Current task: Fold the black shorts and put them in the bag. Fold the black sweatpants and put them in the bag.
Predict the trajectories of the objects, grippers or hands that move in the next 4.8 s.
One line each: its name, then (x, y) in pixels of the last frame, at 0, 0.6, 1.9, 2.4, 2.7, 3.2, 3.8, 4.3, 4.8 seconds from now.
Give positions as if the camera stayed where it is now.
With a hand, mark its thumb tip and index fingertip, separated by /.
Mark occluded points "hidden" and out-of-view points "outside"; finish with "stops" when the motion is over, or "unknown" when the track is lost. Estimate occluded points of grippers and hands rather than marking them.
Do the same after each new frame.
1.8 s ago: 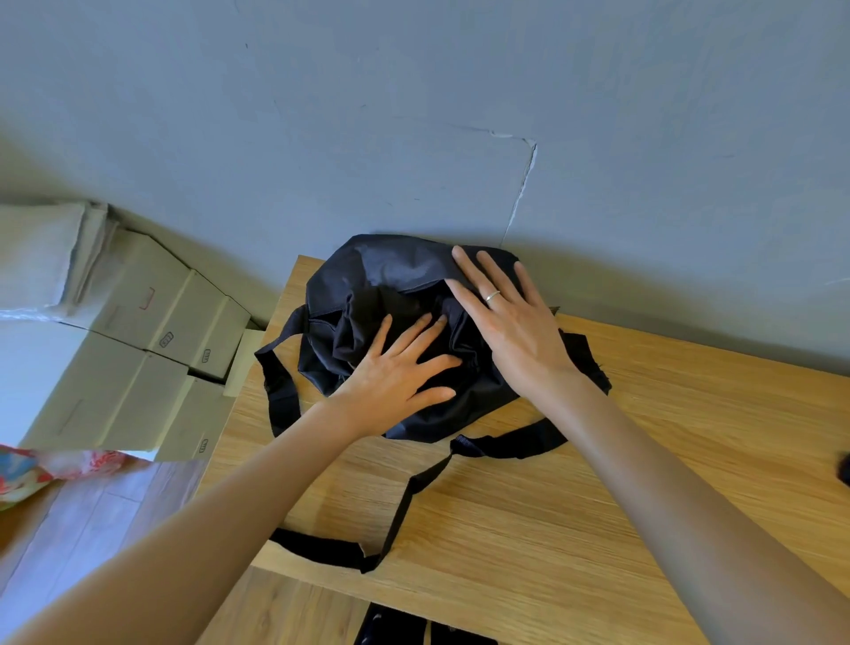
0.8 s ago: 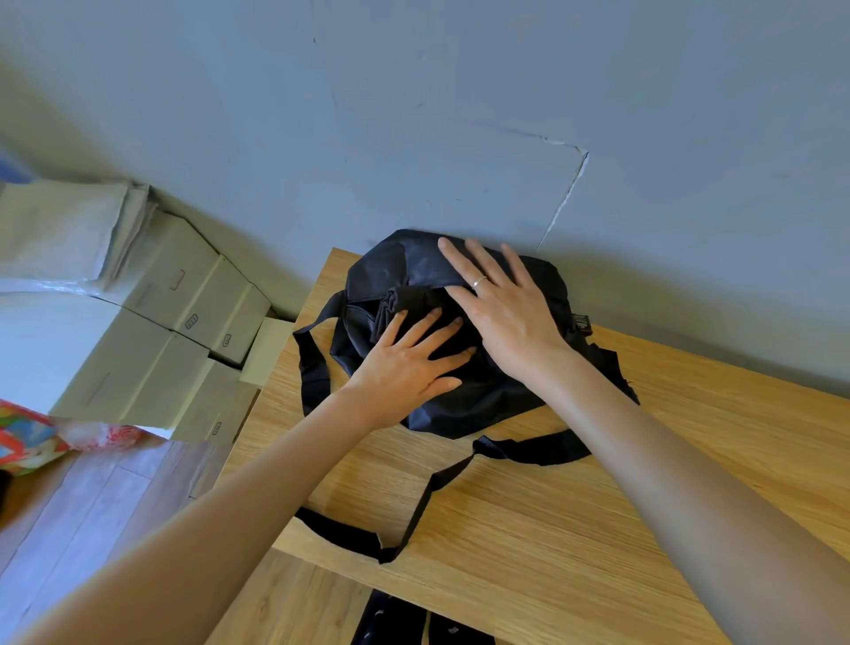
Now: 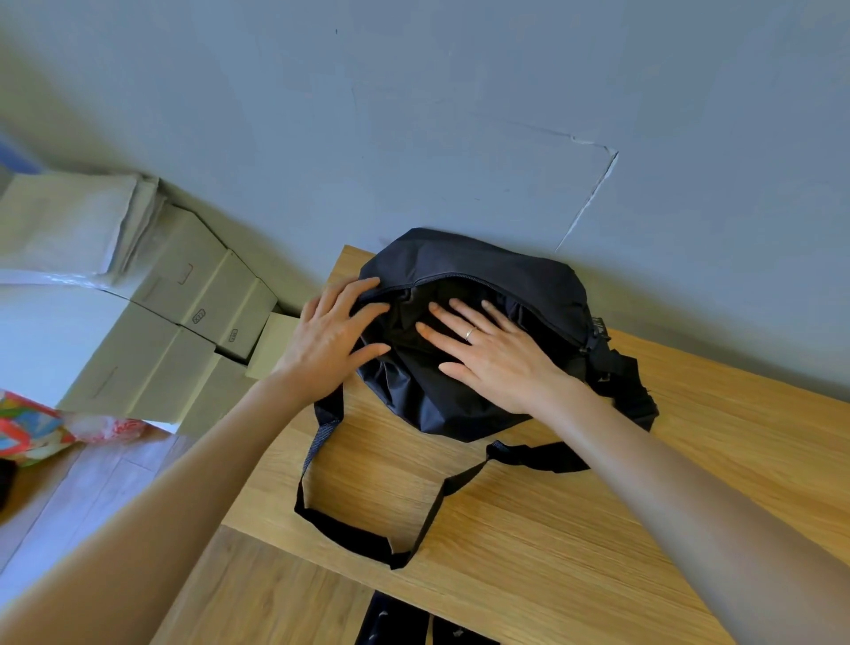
black duffel bag: (467, 330) (464, 330) (455, 330) (440, 330) stops
black shorts: outside outside outside outside outside outside outside outside (694, 450)
rolled black garment: (432, 317) (430, 306) (468, 315) hidden hidden hidden hidden hidden hidden
left hand: (383, 350)/(383, 307) (379, 344)/(374, 334) (517, 411)/(518, 355) (741, 489)/(776, 449) outside outside outside outside (786, 547)/(811, 553)
right hand: (443, 361)/(425, 324) (438, 373)/(441, 346) (550, 437)/(543, 368) (845, 544)/outside outside outside outside outside outside

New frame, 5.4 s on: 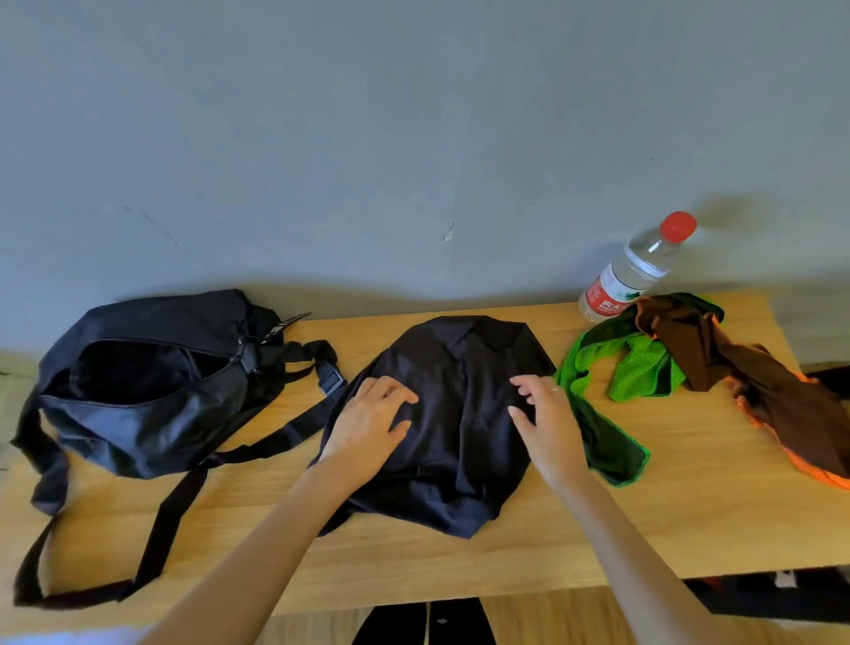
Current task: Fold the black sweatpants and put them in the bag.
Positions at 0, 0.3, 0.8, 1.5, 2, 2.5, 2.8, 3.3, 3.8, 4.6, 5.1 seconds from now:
black shorts: (445, 423) (441, 427) (443, 469) (417, 459) (423, 456) (431, 460) (427, 459) (418, 451) (390, 446) (382, 465) (385, 460)
left hand: (408, 417)/(417, 390) (449, 386)/(455, 345) (457, 419)/(449, 410) (398, 347)/(397, 343) (368, 403)/(366, 382) (424, 388)/(421, 369) (408, 379)/(406, 378) (360, 360)/(354, 370) (285, 372)/(278, 370) (377, 413)/(371, 396) (339, 377)/(339, 385)
right hand: (510, 408)/(510, 381) (508, 388)/(513, 374) (536, 414)/(522, 399) (520, 418)/(507, 413) (518, 359)/(515, 359) (509, 375)/(508, 361) (521, 383)/(522, 368) (490, 397)/(501, 382) (452, 378)/(461, 385) (413, 428)/(409, 408) (467, 420)/(469, 427)

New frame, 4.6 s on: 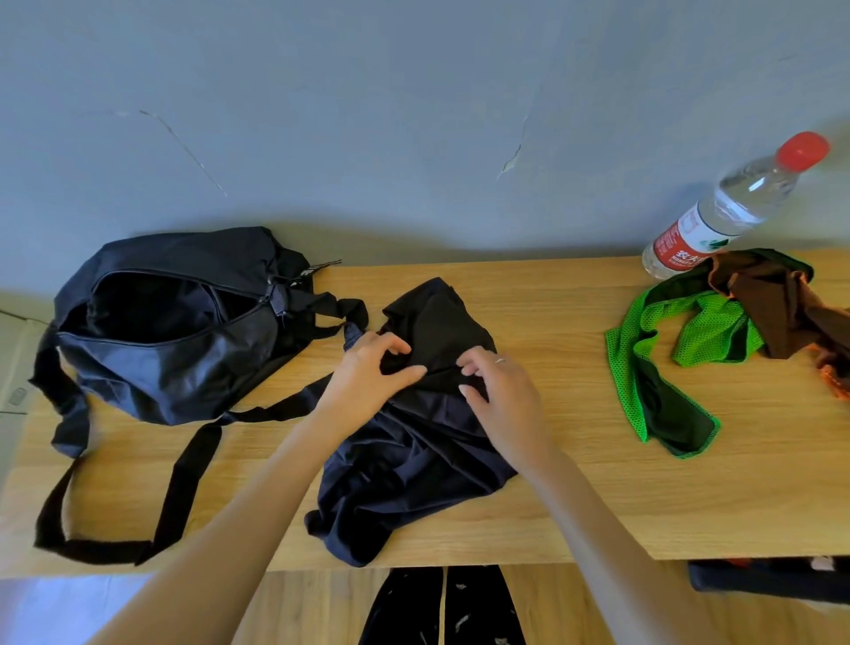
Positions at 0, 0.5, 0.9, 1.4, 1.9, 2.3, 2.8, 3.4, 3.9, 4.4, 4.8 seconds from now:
black shorts: (414, 426) (423, 420) (423, 420) (427, 418) (431, 408) (465, 390) (442, 301) (413, 368) (392, 359) (393, 348) (398, 332)
left hand: (420, 365)/(413, 348) (379, 324)/(379, 333) (374, 337)/(372, 340) (353, 362)/(336, 327) (324, 335)/(312, 307) (322, 245)/(318, 209) (271, 104)/(275, 76) (290, 344)/(298, 328) (279, 359)/(286, 342) (256, 325)/(262, 308) (219, 244)/(227, 227)
right hand: (461, 384)/(456, 361) (521, 377)/(525, 384) (521, 423)/(518, 416) (472, 338)/(476, 318) (537, 315)/(554, 310) (669, 287)/(655, 210) (815, 151)/(828, 86) (494, 203)/(477, 164) (465, 297)/(471, 281) (488, 256)/(494, 270) (605, 201)/(602, 204)

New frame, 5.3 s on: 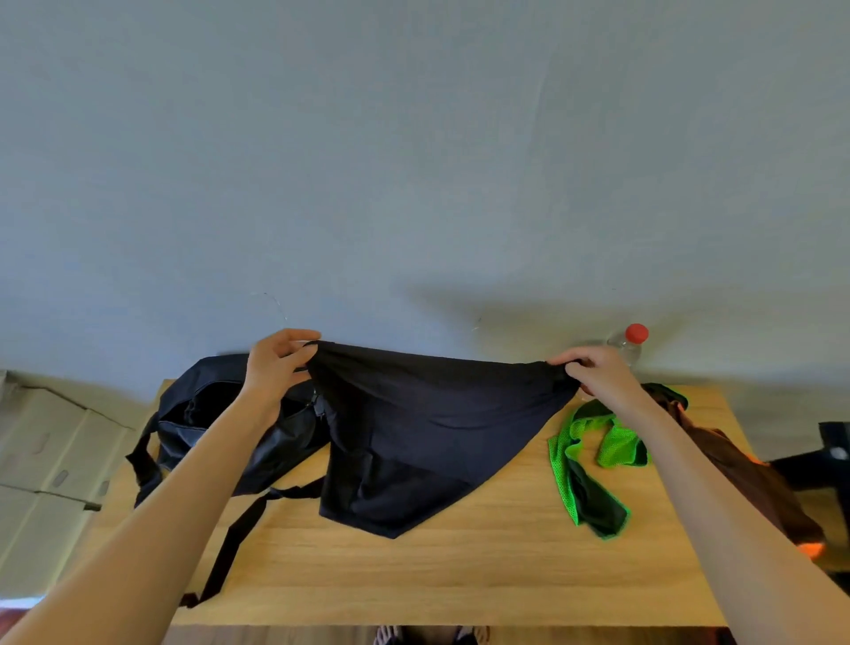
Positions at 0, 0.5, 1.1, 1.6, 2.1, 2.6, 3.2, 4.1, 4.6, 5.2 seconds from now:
black shorts: (422, 426) (438, 390) (470, 326) (474, 343) (471, 351) (489, 338) (489, 354) (487, 352) (507, 373) (492, 490)
left hand: (313, 347)/(321, 336) (311, 284)/(316, 271) (317, 208)/(321, 194) (331, 220)/(333, 207) (318, 237)/(320, 225) (323, 243)/(323, 231) (318, 252)/(324, 243) (336, 297)/(343, 274) (337, 333)/(354, 326) (333, 502)/(348, 501)
right hand: (568, 366)/(546, 360) (598, 323)/(587, 325) (658, 268)/(622, 277) (618, 301)/(622, 294) (645, 274)/(651, 279) (695, 251)/(702, 262) (701, 263)/(698, 258) (642, 291)/(638, 285) (649, 332)/(651, 331) (643, 476)/(646, 478)

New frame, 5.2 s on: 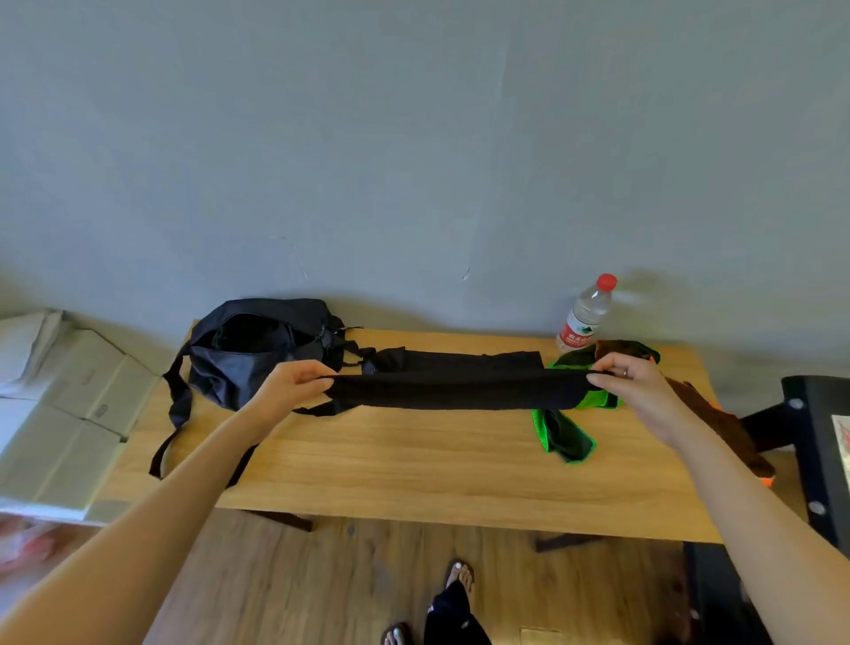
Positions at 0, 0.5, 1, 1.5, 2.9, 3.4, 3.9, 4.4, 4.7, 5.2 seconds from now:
black shorts: (458, 382) (456, 437) (463, 419) (465, 408) (500, 407) (487, 409) (461, 410) (461, 410) (463, 418) (464, 436)
green mesh towel: (564, 419) (564, 419) (564, 419) (564, 419) (655, 399) (648, 397) stops
brown and orange towel: (711, 419) (711, 419) (711, 419) (711, 419) (671, 361) hidden hidden hidden hidden hidden
left hand: (330, 384)/(342, 384) (328, 452)/(338, 445) (356, 395)/(364, 392) (369, 367)/(372, 362) (477, 427)/(482, 382) (448, 421)/(448, 383) (439, 443)/(453, 406) (475, 478)/(492, 454) (462, 498)/(465, 475) (443, 555)/(476, 510)
right hand: (586, 378)/(587, 379) (577, 447)/(580, 451) (556, 391)/(560, 393) (538, 368)/(540, 369) (601, 398)/(593, 370) (541, 417)/(546, 384) (522, 442)/(530, 418) (520, 460)/(518, 430) (512, 498)/(512, 457) (530, 541)/(508, 491)

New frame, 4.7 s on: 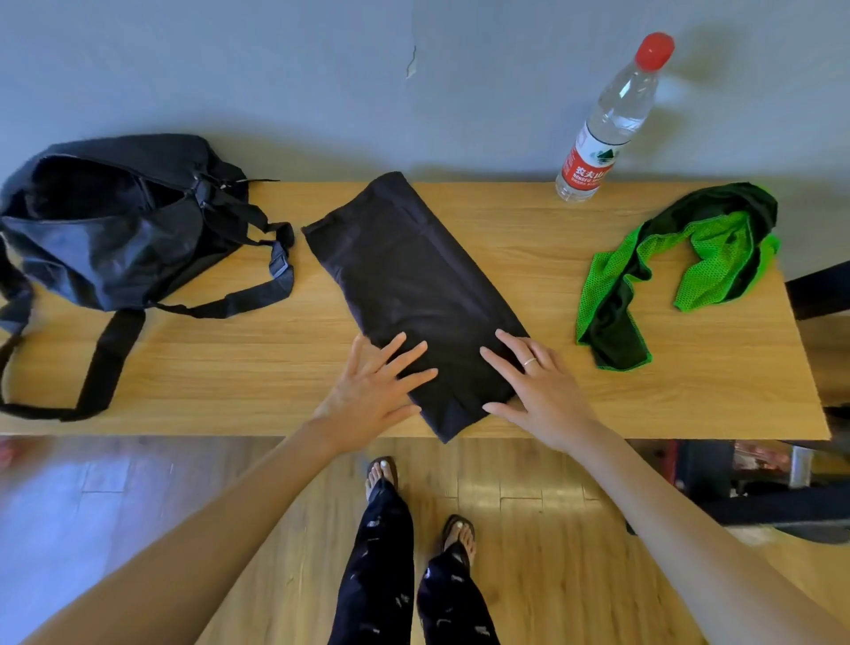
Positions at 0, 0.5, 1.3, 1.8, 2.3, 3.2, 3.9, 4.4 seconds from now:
black shorts: (418, 299) (420, 324) (430, 327) (415, 296) (403, 258) (408, 263) (408, 125) (410, 267)
left hand: (416, 406)/(424, 374) (396, 472)/(437, 418) (390, 444)/(426, 418) (372, 342)/(384, 346) (357, 225)/(354, 218) (361, 222)/(354, 218) (346, 123)/(345, 96) (351, 228)/(348, 224)
right hand: (485, 402)/(488, 349) (508, 449)/(481, 392) (518, 431)/(506, 424) (479, 311)/(485, 324) (427, 188)/(445, 206) (431, 214)/(435, 205) (484, 124)/(485, 110) (476, 222)/(474, 216)

